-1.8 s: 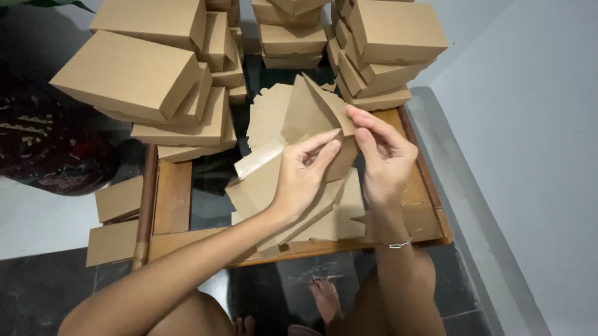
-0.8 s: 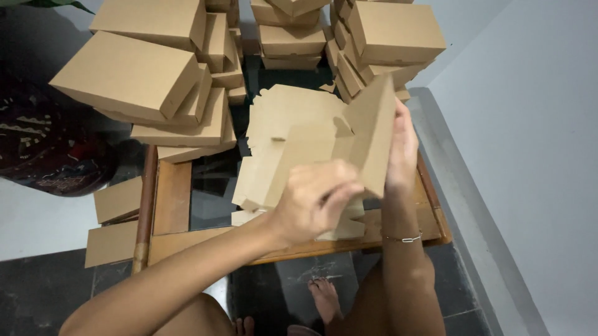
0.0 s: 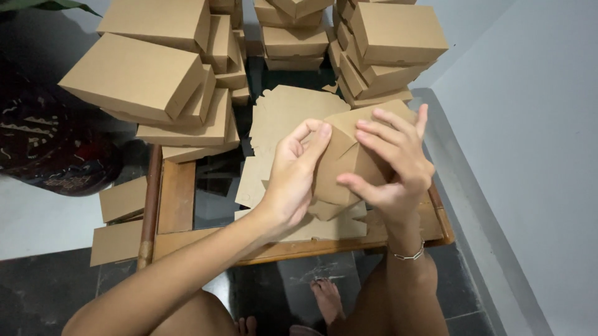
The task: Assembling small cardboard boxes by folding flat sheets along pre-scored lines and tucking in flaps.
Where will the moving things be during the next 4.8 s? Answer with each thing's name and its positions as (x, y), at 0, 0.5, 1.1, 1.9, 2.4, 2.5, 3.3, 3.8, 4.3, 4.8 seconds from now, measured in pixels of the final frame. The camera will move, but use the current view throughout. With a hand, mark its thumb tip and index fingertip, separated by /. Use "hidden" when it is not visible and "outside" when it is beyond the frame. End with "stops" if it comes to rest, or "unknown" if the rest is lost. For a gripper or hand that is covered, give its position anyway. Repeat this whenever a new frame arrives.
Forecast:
brown cardboard folding box: (348, 161) (343, 169) (346, 168) (338, 187) (343, 183) (342, 169) (328, 149) (332, 153) (335, 128) (325, 102)
left hand: (324, 130)/(332, 139) (329, 144)/(338, 138) (350, 163)/(345, 159) (354, 174)/(350, 176) (356, 178)/(338, 167) (356, 176)/(335, 164) (355, 214)/(372, 204) (380, 224)/(383, 230) (375, 187)/(367, 142) (347, 150)/(351, 130)
right hand: (327, 178)/(355, 139) (346, 163)/(362, 147) (366, 165)/(371, 151) (350, 162)/(350, 147) (356, 159)/(349, 151) (365, 156)/(359, 144) (427, 134)/(414, 109) (401, 141)/(411, 100) (408, 144)/(463, 111) (352, 158)/(364, 148)

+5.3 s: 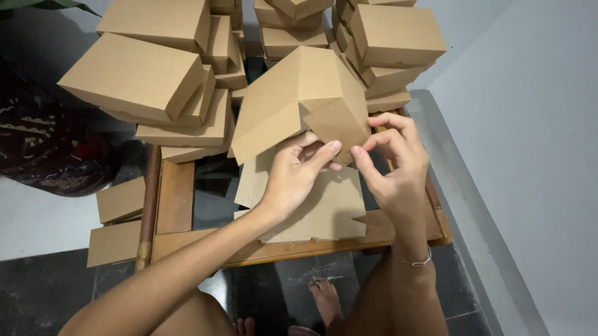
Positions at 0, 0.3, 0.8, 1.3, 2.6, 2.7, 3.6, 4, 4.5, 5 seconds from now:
brown cardboard folding box: (306, 103) (308, 106) (305, 112) (306, 112) (304, 114) (303, 112) (317, 108) (321, 109) (322, 115) (317, 115)
left hand: (339, 144)/(340, 144) (336, 141)/(341, 142) (335, 142)/(335, 146) (335, 143)/(337, 144) (330, 139)/(335, 144) (328, 136)/(335, 138) (325, 137)/(329, 144) (337, 148)/(336, 153) (339, 154)/(345, 162) (339, 155)/(346, 163)
right hand: (355, 146)/(365, 152) (361, 140)/(366, 149) (344, 157)/(355, 156) (345, 157)/(351, 153) (349, 146)/(357, 144) (354, 144)/(363, 142) (358, 155)/(378, 106) (368, 155)/(393, 119) (365, 173)/(401, 141) (361, 175)/(396, 146)

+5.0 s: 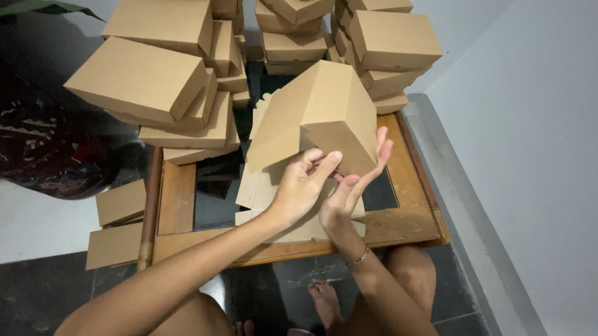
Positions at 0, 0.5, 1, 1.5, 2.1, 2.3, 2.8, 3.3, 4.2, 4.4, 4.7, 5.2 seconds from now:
brown cardboard folding box: (316, 117) (305, 124) (301, 124) (309, 121) (344, 121) (337, 121) (344, 121) (301, 125) (299, 144) stops
left hand: (338, 155)/(344, 163) (342, 161)/(341, 176) (327, 167)/(333, 173) (321, 174)/(328, 182) (328, 162)/(335, 166) (328, 162)/(333, 165) (326, 162)/(327, 178) (325, 158)/(336, 166) (320, 156)/(325, 147) (323, 157)/(327, 148) (322, 164)/(326, 153) (327, 167)/(325, 148)
right hand: (359, 174)/(393, 146) (344, 182)/(373, 136) (355, 143)/(350, 136) (361, 154)/(346, 152) (355, 142)/(363, 134) (356, 141)/(353, 131) (349, 141)/(355, 142) (327, 155)/(336, 150) (327, 153)/(328, 150) (332, 156)/(332, 153) (336, 158)/(334, 153) (343, 153)/(337, 148)

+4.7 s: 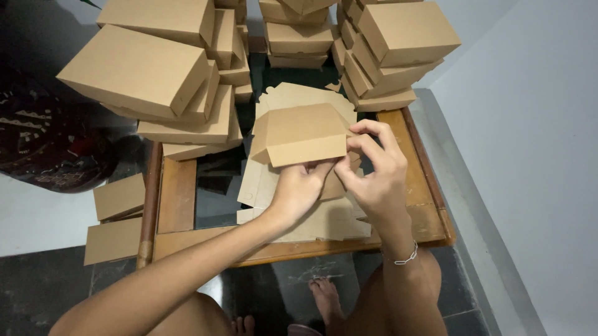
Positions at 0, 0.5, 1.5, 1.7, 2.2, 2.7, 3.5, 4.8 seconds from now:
brown cardboard folding box: (308, 142) (311, 140) (320, 143) (324, 146) (323, 144) (317, 141) (309, 132) (305, 137)
left hand: (329, 160)/(333, 148) (334, 163)/(332, 143) (337, 151)/(339, 139) (339, 156)/(340, 144) (336, 153)/(339, 143) (340, 156)/(344, 140) (329, 160)/(340, 158) (324, 170)/(336, 170)
right hand: (345, 154)/(343, 150) (352, 149)/(346, 144) (358, 147)/(366, 127) (360, 151)/(367, 129) (362, 151)/(368, 129) (358, 147)/(368, 126) (346, 156)/(361, 141) (341, 165)/(349, 158)

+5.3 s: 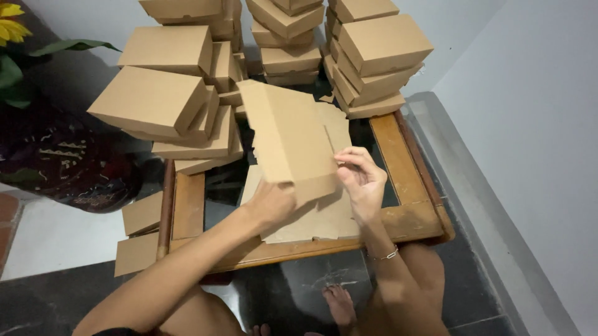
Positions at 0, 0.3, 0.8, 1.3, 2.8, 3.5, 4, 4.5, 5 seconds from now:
brown cardboard folding box: (294, 145) (303, 131) (310, 139) (322, 149) (310, 166) (324, 174) (283, 147) (290, 140) (294, 141)
left hand: (319, 197)/(317, 190) (312, 182)/(308, 174) (315, 186)/(324, 177) (356, 216)/(355, 188) (230, 125)/(267, 122) (305, 226)/(300, 170) (303, 178)/(297, 167) (297, 158)/(305, 175) (301, 161)/(307, 171)
right hand: (336, 166)/(336, 156) (307, 189)/(330, 145) (329, 169)/(347, 139) (352, 151)/(361, 137) (332, 148)/(340, 135) (327, 163)/(314, 138) (349, 142)/(343, 125) (318, 167)/(325, 145) (318, 168)/(323, 153)

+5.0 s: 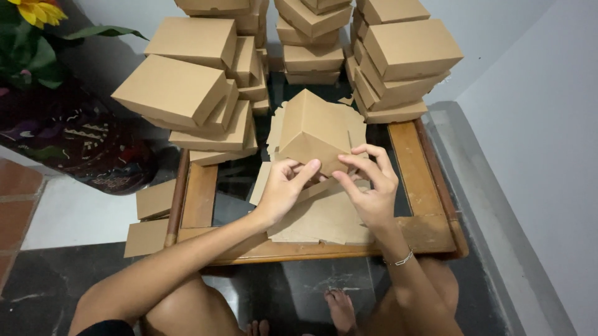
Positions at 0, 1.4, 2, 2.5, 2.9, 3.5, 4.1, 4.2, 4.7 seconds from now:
left hand: (318, 160)/(323, 171) (321, 165)/(325, 176) (323, 164)/(327, 171) (320, 163)/(319, 168) (320, 166)/(320, 171) (324, 167)/(325, 174) (328, 169)/(328, 177) (333, 173)/(332, 179) (323, 175)/(325, 169)
right hand: (335, 169)/(341, 154) (342, 167)/(353, 172) (345, 165)/(350, 163) (347, 168)/(355, 159) (346, 168)/(354, 160) (343, 168)/(351, 160) (344, 167)/(349, 160) (346, 167)/(352, 162) (343, 168)/(351, 165)

